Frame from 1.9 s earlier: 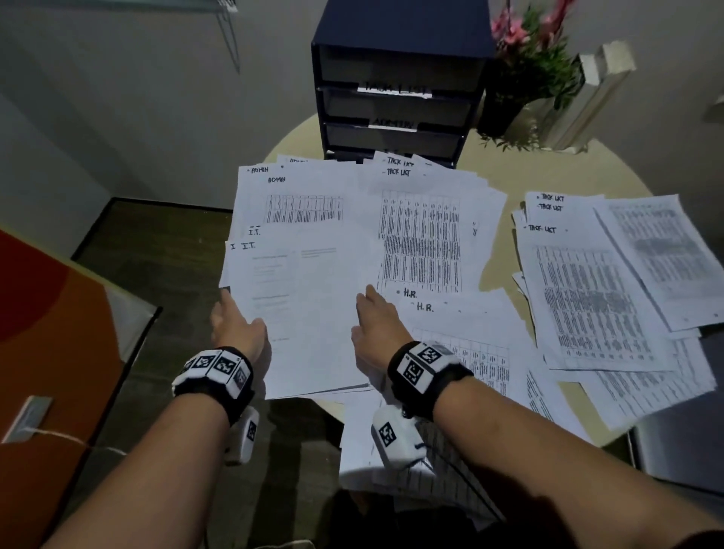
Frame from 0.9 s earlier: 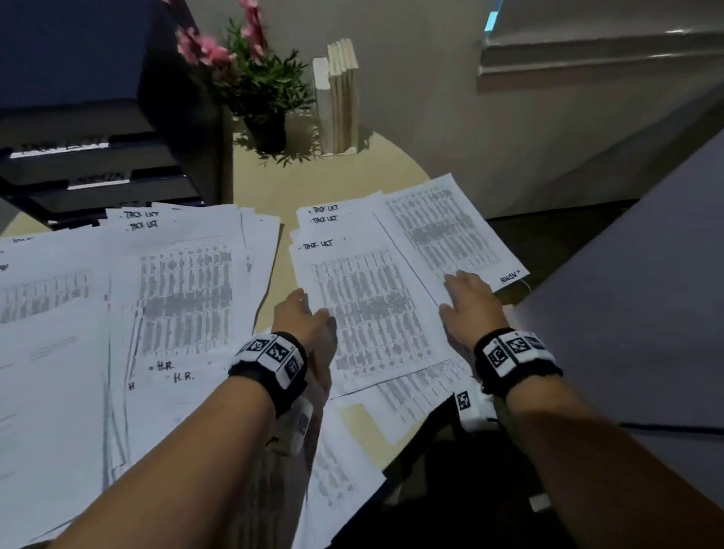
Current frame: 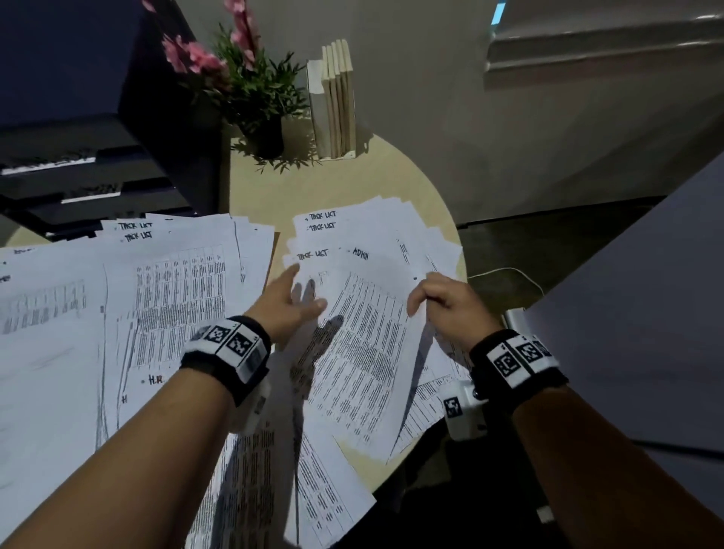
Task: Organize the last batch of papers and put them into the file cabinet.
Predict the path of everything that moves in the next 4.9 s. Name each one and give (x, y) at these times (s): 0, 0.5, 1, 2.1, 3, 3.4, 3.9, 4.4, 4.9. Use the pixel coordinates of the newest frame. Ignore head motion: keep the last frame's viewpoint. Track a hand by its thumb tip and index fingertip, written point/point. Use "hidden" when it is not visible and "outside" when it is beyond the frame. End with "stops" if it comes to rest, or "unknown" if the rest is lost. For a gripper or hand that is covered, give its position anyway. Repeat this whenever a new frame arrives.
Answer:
printed sheet marked ADMIN: (360, 345) (353, 346) (331, 317) (366, 329) (356, 286) (349, 265) (398, 275) (416, 331) (392, 338)
stack of TASK LIST and ADMIN papers: (379, 243) (379, 243) (400, 280) (367, 310) (353, 246) (340, 229) (396, 263) (404, 329) (368, 343)
left hand: (328, 300)/(301, 263) (307, 313)/(306, 311) (283, 315)/(279, 326) (322, 316)/(293, 288) (315, 277)/(298, 248) (304, 267)/(270, 223) (291, 288)/(276, 245) (321, 351)/(328, 343) (328, 344)/(300, 323)
right hand: (438, 309)/(411, 315) (419, 290)/(408, 260) (425, 305)/(454, 280) (417, 308)/(429, 293) (410, 272)/(416, 239) (411, 266)/(439, 234) (463, 251)/(469, 242) (469, 306)/(474, 290) (453, 299)/(443, 292)

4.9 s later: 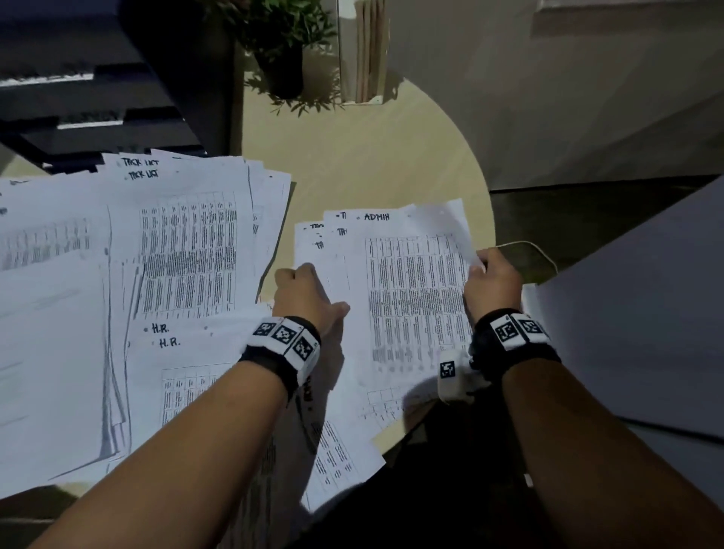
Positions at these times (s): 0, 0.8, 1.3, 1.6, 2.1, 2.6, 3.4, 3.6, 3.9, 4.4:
printed sheet marked ADMIN: (414, 303) (421, 332) (420, 322) (411, 325) (427, 344) (424, 338) (426, 335) (429, 335) (430, 326) (431, 367)
stack of TASK LIST and ADMIN papers: (396, 306) (402, 321) (400, 317) (403, 320) (412, 330) (412, 326) (415, 314) (416, 315) (421, 317) (419, 344)
left hand: (344, 305)/(315, 280) (322, 284)/(322, 288) (309, 272)/(314, 274) (311, 268)/(326, 283) (313, 279)/(308, 262) (332, 303)/(335, 286) (335, 279)/(332, 273) (341, 285)/(336, 269) (341, 273)/(352, 283) (303, 292)/(300, 264)
right hand: (480, 267)/(469, 259) (454, 274)/(456, 275) (466, 276)/(464, 258) (462, 286)/(464, 254) (472, 305)/(471, 281) (470, 280)/(469, 261) (481, 283)/(484, 257) (482, 283)/(487, 252) (478, 280)/(481, 251) (477, 301)/(471, 273)

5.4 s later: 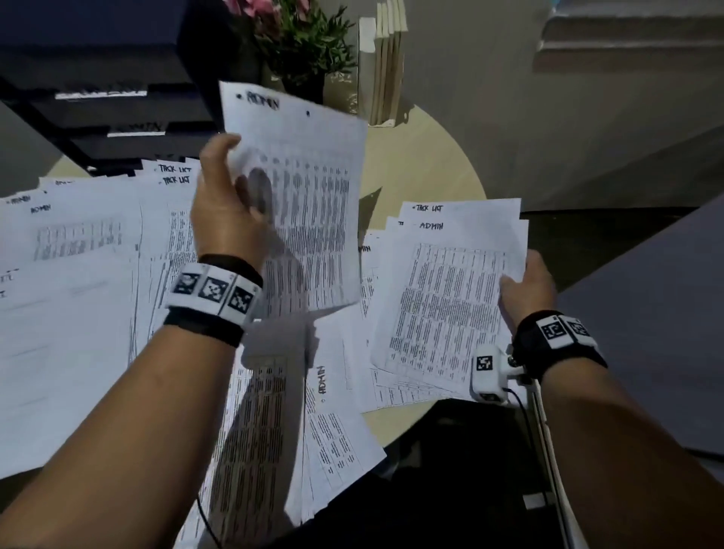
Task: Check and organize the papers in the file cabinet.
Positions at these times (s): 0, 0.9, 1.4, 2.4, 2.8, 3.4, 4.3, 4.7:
stack of TASK LIST and ADMIN papers: (441, 303) (430, 316) (433, 322) (437, 300) (456, 322) (409, 334) (412, 345) (415, 340)
second printed sheet marked ADMIN: (296, 204) (437, 319) (442, 327) (441, 305) (427, 319) (406, 339) (414, 354) (419, 351)
few sheets marked ADMIN: hidden (357, 297) (350, 282) (313, 207) (366, 257) (375, 234) (388, 243) (413, 242)
left hand: (236, 183)/(233, 146) (337, 289)/(319, 270) (346, 294)/(336, 274) (246, 217)/(249, 200) (320, 237)/(298, 237) (348, 285)/(338, 289) (334, 310)/(342, 296) (348, 298)/(346, 276)
right hand: (511, 278)/(512, 260) (490, 301)/(487, 282) (496, 313)/(490, 289) (486, 285)/(491, 264) (464, 284)/(460, 269) (459, 290)/(464, 273) (470, 306)/(471, 278) (468, 291)/(473, 275)

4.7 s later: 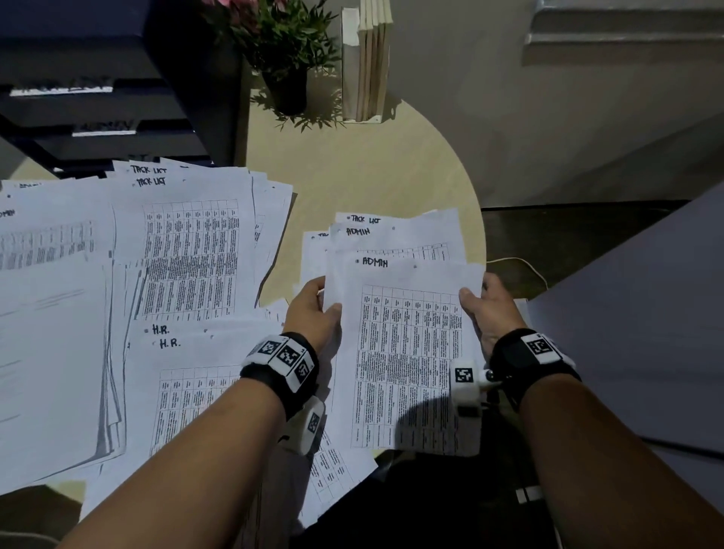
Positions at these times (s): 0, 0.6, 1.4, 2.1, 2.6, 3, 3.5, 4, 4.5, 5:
stack of TASK LIST and ADMIN papers: (405, 345) (403, 340) (426, 333) (443, 318) (426, 302) (401, 296) (381, 291) (327, 228) (194, 336) (192, 359)
second printed sheet marked ADMIN: (409, 357) (396, 349) (423, 342) (441, 335) (425, 325) (398, 316) (376, 313) (330, 266) (205, 357) (199, 365)
few sheets marked ADMIN: (402, 243) (416, 239) (443, 237) hidden hidden hidden hidden hidden hidden hidden
printed sheet marked H.R.: hidden (312, 279) (234, 268) (342, 299) (310, 284) (86, 309) (181, 426) (215, 495) stops
ADMIN sheet with printed table: hidden hidden hidden hidden hidden hidden hidden outside outside (362, 387)
left hand: (335, 304)/(332, 280) (290, 307)/(282, 279) (169, 298)/(171, 282) (296, 293)/(299, 287) (239, 282)/(247, 282) (55, 357)/(44, 356) (119, 421)/(105, 391) (177, 331)/(122, 284) (123, 348)/(116, 332) (121, 365)/(112, 359)
right hand: (459, 293)/(463, 277) (450, 299)/(453, 283) (487, 301)/(487, 294) (468, 297)/(467, 287) (463, 280)/(463, 267) (458, 281)/(463, 270) (438, 274)/(440, 261) (422, 228)/(412, 193) (417, 288)/(408, 292) (436, 331)/(496, 324)

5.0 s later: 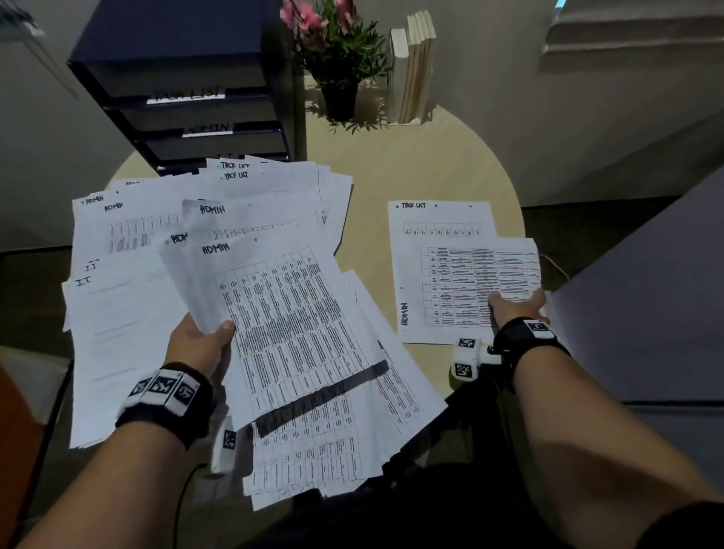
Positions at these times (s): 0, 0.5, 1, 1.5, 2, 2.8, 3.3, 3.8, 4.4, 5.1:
stack of TASK LIST and ADMIN papers: (283, 317) (315, 301) (321, 304) (310, 317) (268, 299) (253, 325) (268, 335) (169, 364) (231, 376) (241, 375)
second printed sheet marked ADMIN: (288, 323) (319, 310) (328, 312) (316, 324) (277, 303) hidden hidden hidden hidden hidden
printed sheet marked H.R.: (317, 421) (317, 421) (317, 421) (317, 421) (317, 421) (317, 421) (317, 421) (317, 421) (297, 345) (291, 319)
pile of H.R. papers: (328, 430) (328, 430) (328, 430) (328, 430) (328, 430) (328, 430) (328, 430) (302, 383) (317, 385) (310, 394)
ADMIN sheet with printed table: (469, 290) (441, 262) (428, 234) (386, 254) (154, 201) (141, 357) (209, 333) (152, 358) (203, 372) (209, 371)
printed sheet marked TASK LIST: (441, 224) (453, 214) (451, 198) (431, 216) (379, 146) hidden hidden hidden hidden hidden
left hand: (230, 319)/(221, 315) (265, 299)/(258, 290) (273, 303)/(266, 297) (259, 323)/(252, 309) (225, 308)/(213, 292) (188, 343)/(173, 324) (226, 358)/(206, 324) (116, 409)/(112, 401) (167, 404)/(163, 391) (181, 401)/(176, 388)
right hand: (487, 294)/(539, 288) (476, 263)/(489, 261) (476, 256)/(488, 257) (458, 274)/(457, 259) (441, 174)/(420, 158) (316, 281)/(334, 286) (305, 278)/(318, 290) (340, 343)/(374, 319) (322, 346)/(343, 344) (292, 347)/(318, 340)

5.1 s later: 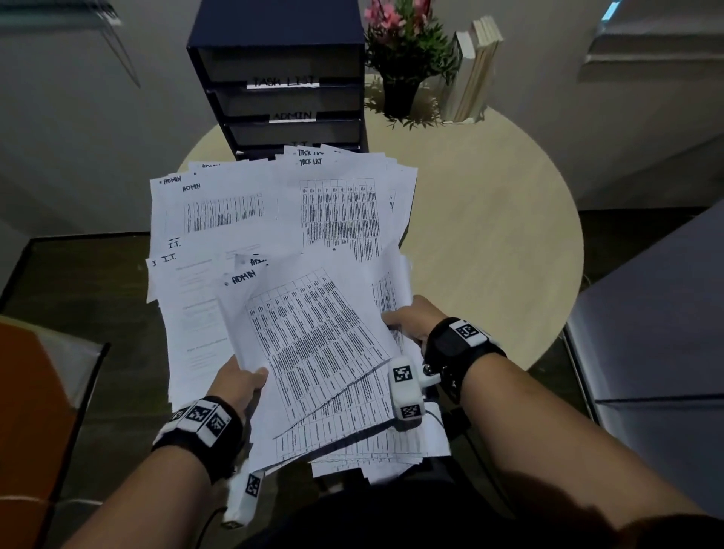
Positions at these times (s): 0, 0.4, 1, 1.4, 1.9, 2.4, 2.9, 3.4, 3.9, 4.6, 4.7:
stack of TASK LIST and ADMIN papers: (317, 351) (307, 323) (379, 263) (400, 259) (405, 267) (375, 259) (351, 259) (305, 283) (277, 313) (340, 345) (340, 345)
printed sheet marked H.R.: (387, 292) (430, 326) (522, 269) (539, 225) (587, 105) (507, 243) (520, 227) (513, 229) stops
pile of H.R. papers: (390, 368) (431, 355) (520, 279) (538, 234) (557, 107) (504, 251) (523, 236) (520, 240) stops
ADMIN sheet with printed table: (311, 337) (298, 309) (352, 262) (367, 265) (373, 281) (341, 266) (320, 263) (312, 292) (318, 304) (394, 294) (368, 310)
left hand: (263, 372)/(257, 360) (260, 347)/(253, 331) (316, 293)/(308, 283) (332, 293)/(326, 285) (336, 293)/(329, 287) (311, 297)/(305, 296) (291, 301)/(278, 291) (265, 317)/(259, 300) (261, 339)/(248, 308) (313, 296)/(299, 287) (316, 294)/(305, 286)
right hand: (377, 322)/(395, 318) (452, 305)/(460, 303) (578, 238)/(576, 237) (589, 198)/(586, 197) (615, 95)/(614, 92) (542, 217)/(546, 202) (476, 262)/(461, 235) (353, 265)/(358, 252) (376, 285)/(378, 286) (458, 285)/(448, 282) (434, 305)/(428, 297)

